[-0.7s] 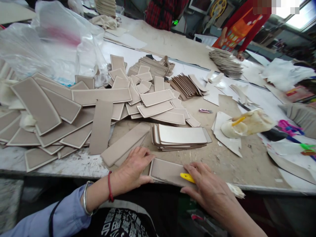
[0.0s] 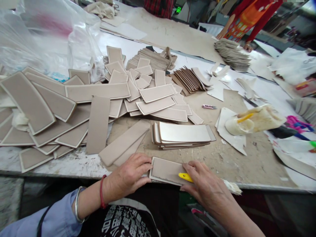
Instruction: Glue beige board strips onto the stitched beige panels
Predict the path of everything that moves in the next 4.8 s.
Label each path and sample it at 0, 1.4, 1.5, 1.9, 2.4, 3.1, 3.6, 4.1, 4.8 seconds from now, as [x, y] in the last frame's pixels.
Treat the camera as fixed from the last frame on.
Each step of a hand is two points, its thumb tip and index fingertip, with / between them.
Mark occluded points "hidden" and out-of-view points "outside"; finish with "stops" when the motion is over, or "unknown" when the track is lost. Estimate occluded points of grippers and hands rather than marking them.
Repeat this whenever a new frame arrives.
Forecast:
yellow-handled glue brush: [209, 183] [208, 183] [208, 182] [207, 183] [207, 183] [211, 182] [230, 203] [209, 213] [237, 230]
beige board strip: [172, 171] [172, 171] [172, 171] [172, 171] [171, 171] [172, 171] [177, 172] [174, 172] [169, 191]
stitched beige panel: [171, 172] [171, 172] [171, 172] [171, 172] [171, 172] [171, 172] [182, 174] [179, 174] [174, 198]
left hand: [150, 177]/[155, 168] [150, 177]/[158, 171] [149, 177]/[158, 171] [150, 177]/[158, 169] [150, 177]/[158, 170] [156, 184]/[166, 173] [157, 180]/[167, 173] [158, 179]/[168, 172] [189, 212]/[184, 192]
right hand: [186, 183]/[183, 170] [185, 184]/[183, 170] [185, 185]/[183, 169] [185, 186]/[183, 169] [185, 185]/[182, 169] [185, 189]/[186, 166] [220, 191]/[216, 198] [203, 180]/[198, 198] [217, 199]/[216, 213]

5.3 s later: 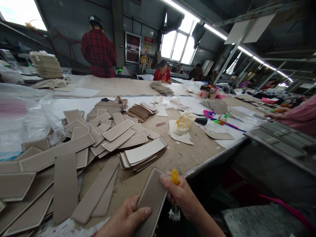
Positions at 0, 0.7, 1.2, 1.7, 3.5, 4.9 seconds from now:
yellow-handled glue brush: [175, 194] [166, 152] [163, 149] [171, 145] hidden [173, 190]
beige board strip: [151, 203] [144, 152] [126, 141] stops
stitched beige panel: [151, 203] [144, 152] [126, 141] stops
stitched beige panel: [145, 151] [145, 152] [145, 152] [146, 154] hidden [152, 183]
left hand: [152, 209]/[157, 210] [127, 154]/[128, 159] [131, 166]/[125, 153] [128, 169]/[126, 154] unknown
right hand: [161, 178]/[165, 190] [161, 135]/[165, 146] [161, 147]/[162, 143] [164, 147]/[166, 150] unknown

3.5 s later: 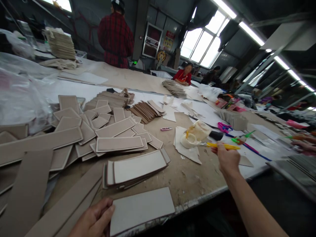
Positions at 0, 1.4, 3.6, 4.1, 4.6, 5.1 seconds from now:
yellow-handled glue brush: hidden outside hidden hidden outside [188, 235]
beige board strip: [69, 201] [69, 201] [53, 210] outside outside [149, 227]

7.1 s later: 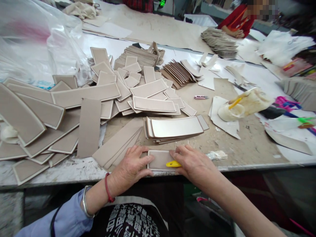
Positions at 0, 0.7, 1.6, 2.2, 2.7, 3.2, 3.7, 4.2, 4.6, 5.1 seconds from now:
yellow-handled glue brush: [197, 160] [197, 159] [195, 160] [199, 197] [212, 175] [211, 172] [211, 172] [212, 170] [212, 175] [213, 180]
stitched beige panel: [168, 161] [168, 161] [168, 161] [168, 161] [168, 161] [168, 161] [168, 161] [168, 161] [168, 161] [177, 159]
beige board strip: [168, 160] [168, 160] [168, 159] [177, 160] [173, 159] [172, 160] [172, 160] [172, 159] [174, 160] [177, 159]
left hand: [152, 172]/[154, 158] [152, 171]/[155, 159] [157, 177]/[163, 164] [158, 173]/[164, 162] [156, 172]/[164, 161] [157, 173]/[164, 162] [157, 173]/[163, 161] [157, 173]/[164, 161] [157, 172]/[164, 161] [160, 166]/[162, 151]
right hand: [179, 167]/[171, 155] [179, 166]/[171, 155] [179, 168]/[173, 155] [184, 184]/[177, 171] [201, 168]/[192, 156] [200, 167]/[190, 155] [198, 165]/[192, 155] [199, 165]/[191, 155] [198, 167]/[194, 157] [200, 173]/[193, 162]

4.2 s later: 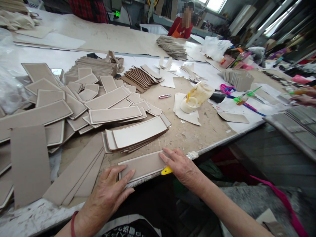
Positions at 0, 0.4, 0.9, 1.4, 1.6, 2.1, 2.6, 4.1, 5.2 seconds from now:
yellow-handled glue brush: [180, 163] [180, 168] [181, 173] [183, 174] [184, 175] [199, 187] [177, 195] [165, 181] [170, 172]
stitched beige panel: [144, 166] [144, 166] [146, 164] [147, 166] [145, 172] [147, 182] [145, 184] [142, 184] [135, 179]
beige board strip: [144, 165] [145, 166] [147, 163] [148, 168] [146, 174] [149, 184] [145, 188] [141, 186] [135, 180]
left hand: [130, 186]/[134, 171] [129, 185]/[134, 171] [131, 177]/[132, 161] [138, 169]/[131, 175] [150, 178]/[137, 183] [149, 195]/[149, 189] [140, 213]/[149, 194] [130, 233]/[141, 200] [117, 203]/[123, 195]
right hand: [169, 162]/[162, 155] [168, 164]/[163, 156] [170, 170]/[163, 161] [172, 171]/[163, 163] [171, 171]/[163, 164] [187, 170]/[181, 171] [165, 173]/[164, 178] [152, 159]/[164, 170] [161, 156]/[162, 169]

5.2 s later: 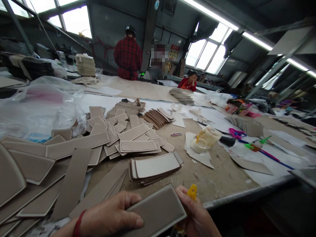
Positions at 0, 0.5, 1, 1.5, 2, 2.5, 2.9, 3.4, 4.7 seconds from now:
yellow-handled glue brush: [188, 207] [199, 205] [192, 219] [163, 160] [193, 141] [191, 167] [181, 159] [193, 167] [211, 139]
stitched beige panel: [154, 212] [159, 160] [160, 159] [156, 160] [152, 142] stops
beige board strip: [154, 212] [159, 160] [160, 159] [156, 160] [152, 142] stops
beige board strip: [100, 188] [100, 188] [103, 189] [107, 188] [101, 212] [98, 193] hidden hidden hidden
left hand: [146, 224]/[145, 224] [162, 157]/[161, 153] [103, 202]/[102, 187] [95, 203]/[100, 183] [84, 227]/[94, 200] [141, 183]/[143, 163] [140, 174]/[144, 160] [142, 175]/[146, 158] unknown
right hand: [179, 189]/[179, 204] [189, 187]/[187, 202] [180, 201]/[183, 221] [163, 171]/[158, 154] [178, 139]/[180, 136] [174, 176]/[170, 152] [172, 174]/[166, 158] [177, 181]/[173, 159] [209, 135]/[210, 138]

